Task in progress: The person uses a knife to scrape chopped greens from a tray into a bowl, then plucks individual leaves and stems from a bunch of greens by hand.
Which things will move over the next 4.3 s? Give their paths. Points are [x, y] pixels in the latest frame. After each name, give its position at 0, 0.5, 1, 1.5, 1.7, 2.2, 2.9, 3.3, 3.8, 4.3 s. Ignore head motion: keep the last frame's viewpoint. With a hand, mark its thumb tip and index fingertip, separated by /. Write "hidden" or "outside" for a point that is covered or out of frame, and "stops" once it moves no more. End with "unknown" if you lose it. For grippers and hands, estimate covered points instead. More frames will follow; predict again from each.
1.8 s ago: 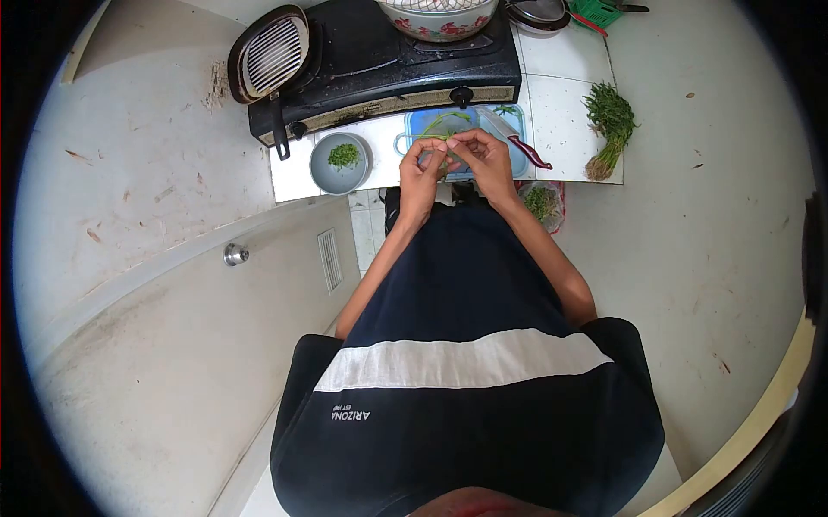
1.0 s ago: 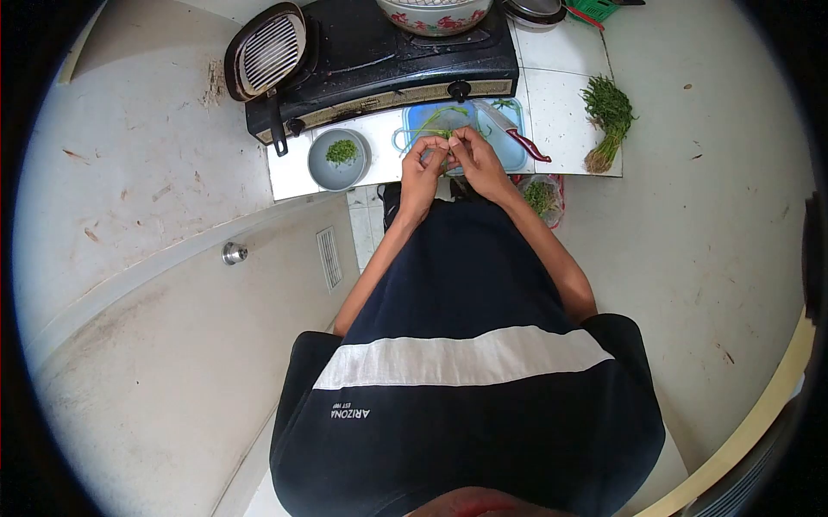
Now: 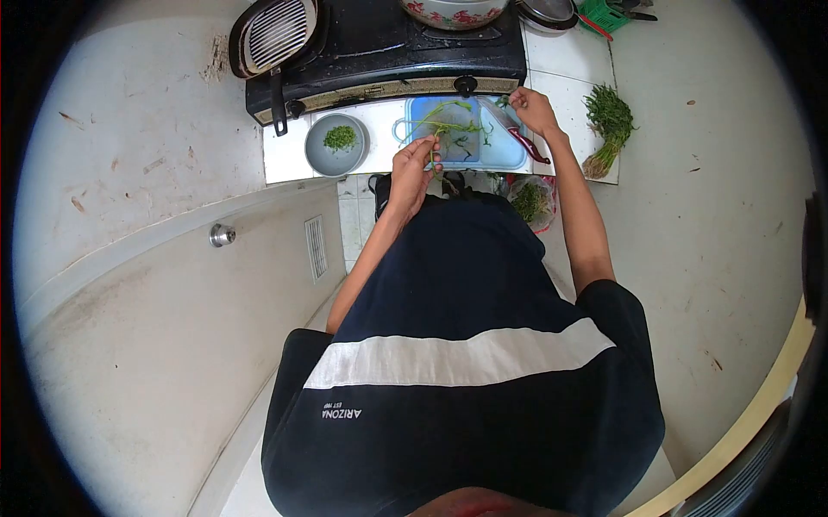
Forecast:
thin green vegetable stem: [435, 137] [434, 137] [458, 127] [460, 139] [459, 142] [436, 136] [403, 150] [433, 124] [442, 109] [444, 102]
left hand: [431, 141]/[439, 141] [428, 139]/[436, 139] [458, 130]/[460, 133] [460, 144]/[458, 139] [459, 148]/[457, 144] [439, 143]/[437, 140] [392, 132]/[396, 130] [406, 105]/[411, 100] [396, 110]/[395, 105] [409, 127]/[400, 109]
right hand: [514, 104]/[512, 102] [511, 111]/[513, 106] [464, 131]/[461, 124] [466, 145]/[464, 142] [465, 148]/[463, 150] [499, 132]/[499, 129] [523, 106]/[531, 105] [453, 153]/[447, 142] [481, 115]/[479, 114] [484, 115]/[489, 101]

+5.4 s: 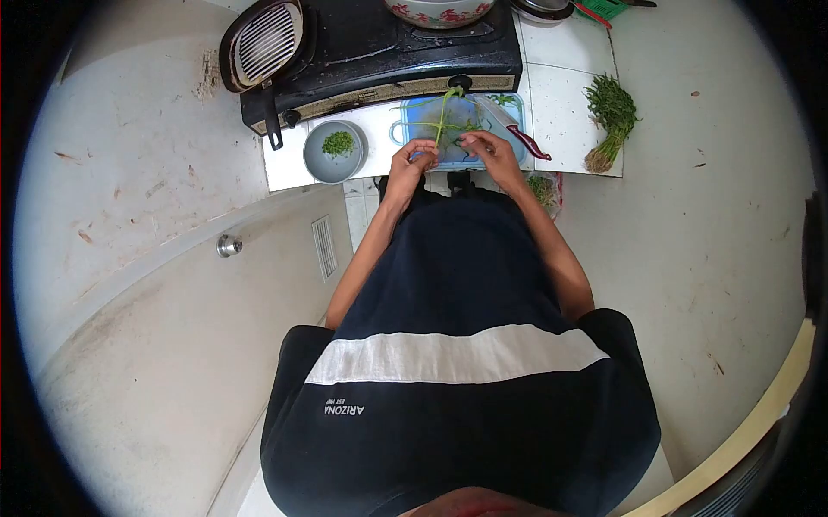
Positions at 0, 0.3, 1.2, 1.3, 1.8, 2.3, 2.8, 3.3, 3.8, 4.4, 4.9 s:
leafy green vegetable stem: [440, 127] [461, 131] [458, 145] [459, 145] [445, 142] [432, 141] [448, 134] [457, 139] [453, 143] [438, 142] [436, 132]
left hand: [434, 155]/[435, 146] [452, 163]/[451, 153] [450, 162]/[452, 158] [451, 161]/[453, 158] [440, 153]/[444, 153] [427, 152]/[431, 150] [444, 143]/[448, 140] [453, 146]/[457, 144] [449, 151]/[452, 149] [435, 150]/[438, 146] [436, 147]/[437, 140]
right hand: [468, 140]/[463, 138] [464, 135]/[460, 133] [454, 157]/[456, 157] [455, 157]/[456, 158] [510, 138]/[510, 135] [516, 108]/[516, 102] [462, 140]/[459, 137] [459, 140]/[459, 140] [454, 146]/[457, 146] [515, 108]/[517, 105] [468, 122]/[464, 121]

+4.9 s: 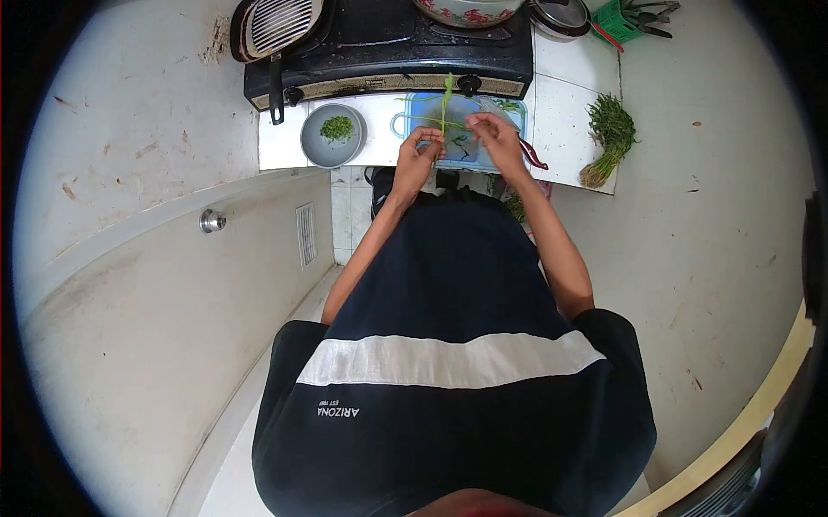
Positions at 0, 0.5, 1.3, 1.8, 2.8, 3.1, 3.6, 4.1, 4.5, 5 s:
leafy green vegetable stem: [442, 127] [457, 133] [459, 141] [435, 140] [434, 130] [452, 127] [452, 134] [446, 136] [455, 133] [431, 134]
left hand: [441, 142]/[442, 136] [461, 142]/[460, 137] [460, 148]/[461, 149] [437, 144]/[440, 142] [432, 137]/[436, 133] [448, 136]/[450, 129] [451, 136]/[455, 133] [445, 134]/[447, 138] [454, 138]/[455, 139] [432, 129]/[436, 131]
right hand: [475, 122]/[471, 120] [462, 130]/[464, 128] [462, 141]/[462, 144] [507, 123]/[506, 125] [478, 118]/[476, 116] [460, 126]/[455, 122] [457, 129]/[454, 128] [451, 129]/[451, 131] [459, 130]/[459, 133] [495, 126]/[496, 123]

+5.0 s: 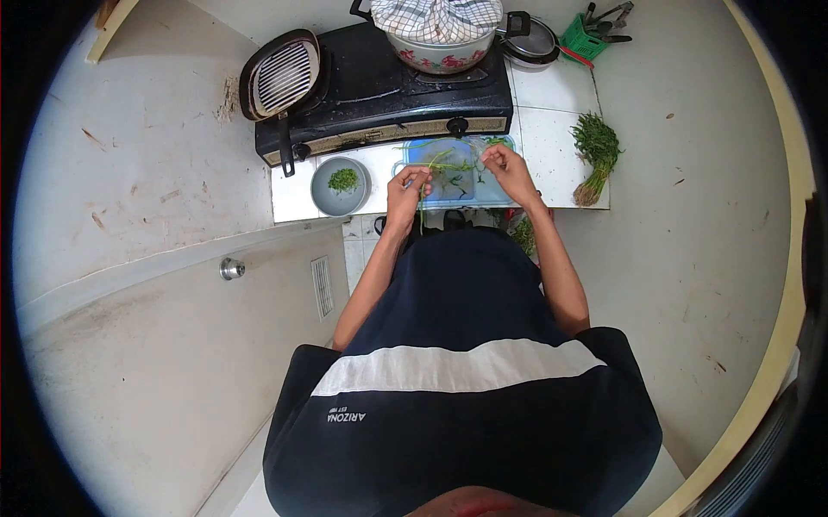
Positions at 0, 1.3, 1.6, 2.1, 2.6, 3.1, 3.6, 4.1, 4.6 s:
leafy green vegetable stem: [426, 174] [446, 162] [447, 163] [443, 171] [441, 172] [438, 172] [423, 180] [425, 169] [442, 168]
left hand: [427, 170]/[430, 171] [444, 167]/[445, 164] [446, 170]/[445, 167] [444, 166]/[445, 164] [445, 166]/[447, 164] [438, 169]/[441, 167] [424, 178]/[427, 178] [426, 169]/[428, 168] [442, 169]/[444, 166]
right hand: [482, 160]/[483, 157] [451, 159]/[447, 159] [450, 161]/[449, 161] [451, 158]/[453, 160] [451, 158]/[454, 162] [451, 166]/[453, 168] [504, 163]/[504, 162] [498, 144]/[503, 144] [449, 164]/[445, 161]

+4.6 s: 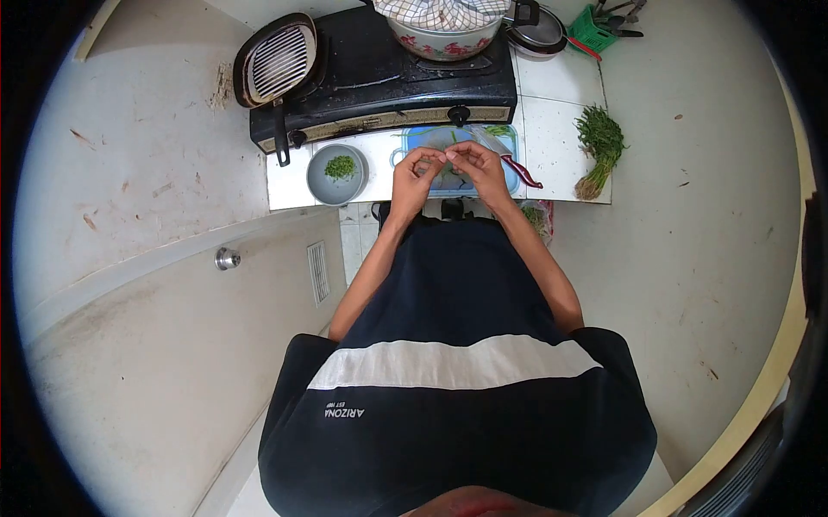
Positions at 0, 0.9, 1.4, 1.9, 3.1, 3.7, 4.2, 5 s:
leafy green vegetable stem: [442, 160] [446, 161] [455, 160] [429, 154] [441, 132] [441, 132] hidden hidden
green vegetable stem with leafy tip: [444, 155] [444, 155] [444, 155] [444, 155] [444, 155] [433, 154] [428, 147] [450, 175]
left hand: [443, 162]/[444, 158] [445, 173]/[447, 168] [450, 163]/[452, 160] [402, 136]/[405, 135] [417, 156]/[418, 150] [410, 163]/[412, 158] [408, 165]/[412, 163] [440, 184]/[440, 183]
right hand: [450, 156]/[446, 152] [451, 166]/[450, 171] [462, 159]/[459, 164] [513, 145]/[515, 140] [458, 156]/[453, 149] [456, 166]/[449, 151] [459, 178]/[453, 164] [442, 180]/[443, 179]

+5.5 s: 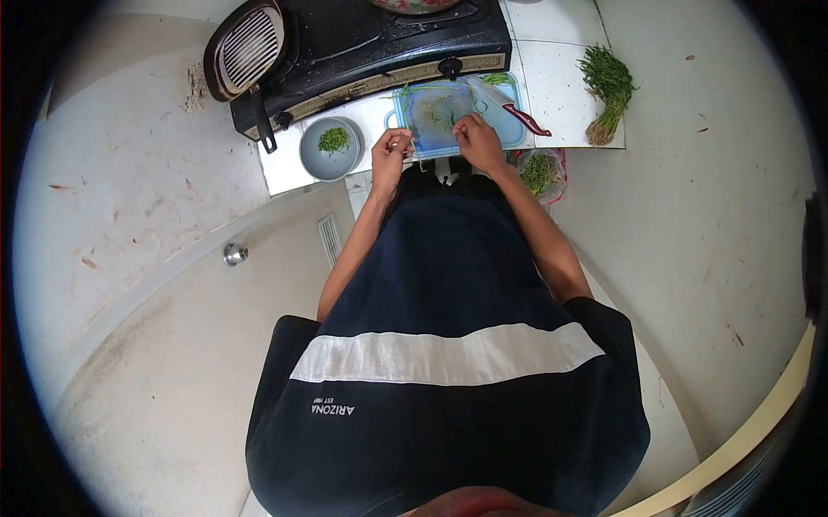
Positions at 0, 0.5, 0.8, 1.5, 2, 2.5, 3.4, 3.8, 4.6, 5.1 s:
green vegetable stem with leafy tip: [409, 120] [353, 107] [343, 105] [380, 124] [386, 125] [397, 123] [478, 99] [474, 91] [420, 88] [446, 16]
left hand: [409, 133]/[411, 134] [384, 117]/[388, 117] [384, 116]/[387, 111] [417, 145]/[418, 138] [425, 144]/[425, 136] [429, 127]/[436, 126] [471, 110]/[474, 111] [468, 113]/[471, 114] [429, 113]/[432, 106] [455, 65]/[457, 60]
right hand: [456, 132]/[459, 129] [449, 109]/[441, 101] [456, 130]/[453, 122] [423, 123]/[429, 118] [430, 124]/[435, 120] [447, 124]/[449, 121] [474, 106]/[478, 109] [475, 114]/[473, 121] [509, 82]/[511, 73] [468, 62]/[470, 61]

